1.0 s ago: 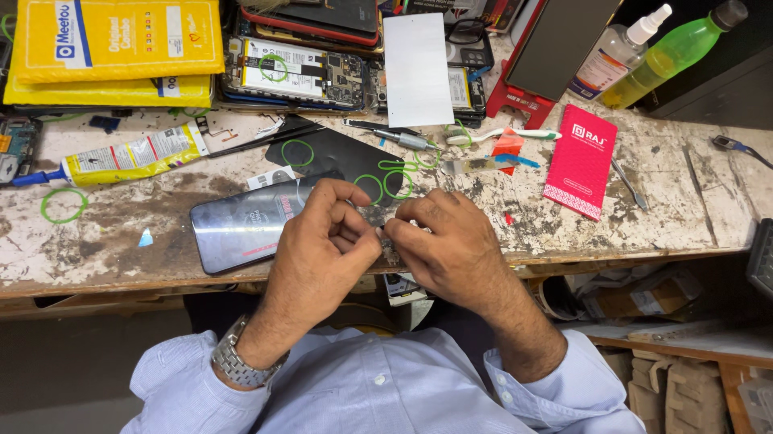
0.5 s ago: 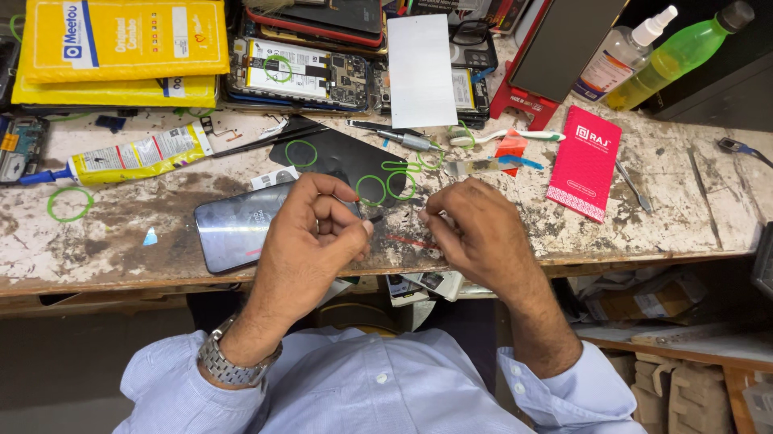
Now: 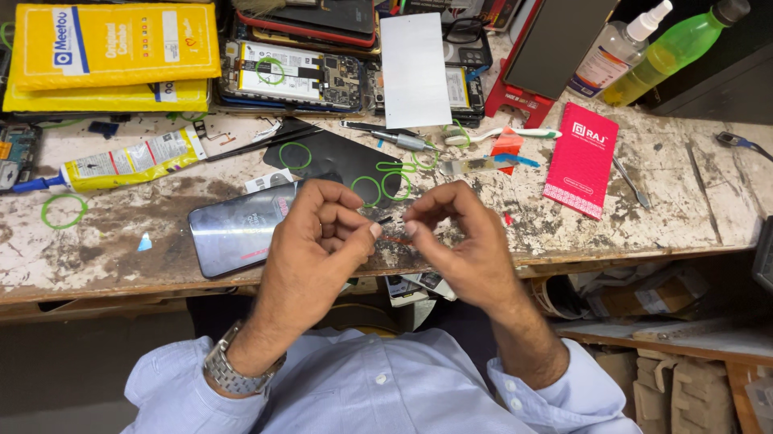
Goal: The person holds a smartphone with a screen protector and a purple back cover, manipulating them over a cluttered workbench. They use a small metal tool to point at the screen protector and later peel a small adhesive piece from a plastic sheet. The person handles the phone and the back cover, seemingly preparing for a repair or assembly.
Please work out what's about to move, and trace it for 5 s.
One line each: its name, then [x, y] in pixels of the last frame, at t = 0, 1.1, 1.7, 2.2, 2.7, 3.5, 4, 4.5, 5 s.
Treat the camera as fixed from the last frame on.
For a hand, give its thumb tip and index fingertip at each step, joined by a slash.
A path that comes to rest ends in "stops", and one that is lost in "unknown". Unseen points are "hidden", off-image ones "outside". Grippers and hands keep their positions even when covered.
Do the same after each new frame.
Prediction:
small thin black adhesive piece: [383, 221] [386, 223] [391, 220] [394, 215] [397, 217] [416, 216] [463, 195] [433, 217] [417, 216]
left hand: [373, 230]/[356, 206] [371, 235]/[351, 216] [377, 231]/[358, 210] [383, 229]/[381, 212] [387, 234]/[387, 223] [381, 236]/[378, 232] [409, 216]/[398, 215] [431, 228]/[423, 214] [414, 226]/[403, 229]
right hand: [410, 228]/[420, 208] [419, 224]/[430, 209] [419, 225]/[416, 203] [413, 224]/[408, 212] [412, 222]/[410, 210] [431, 224]/[430, 212] [478, 206]/[479, 192] [443, 221]/[438, 208] [431, 228]/[440, 204]

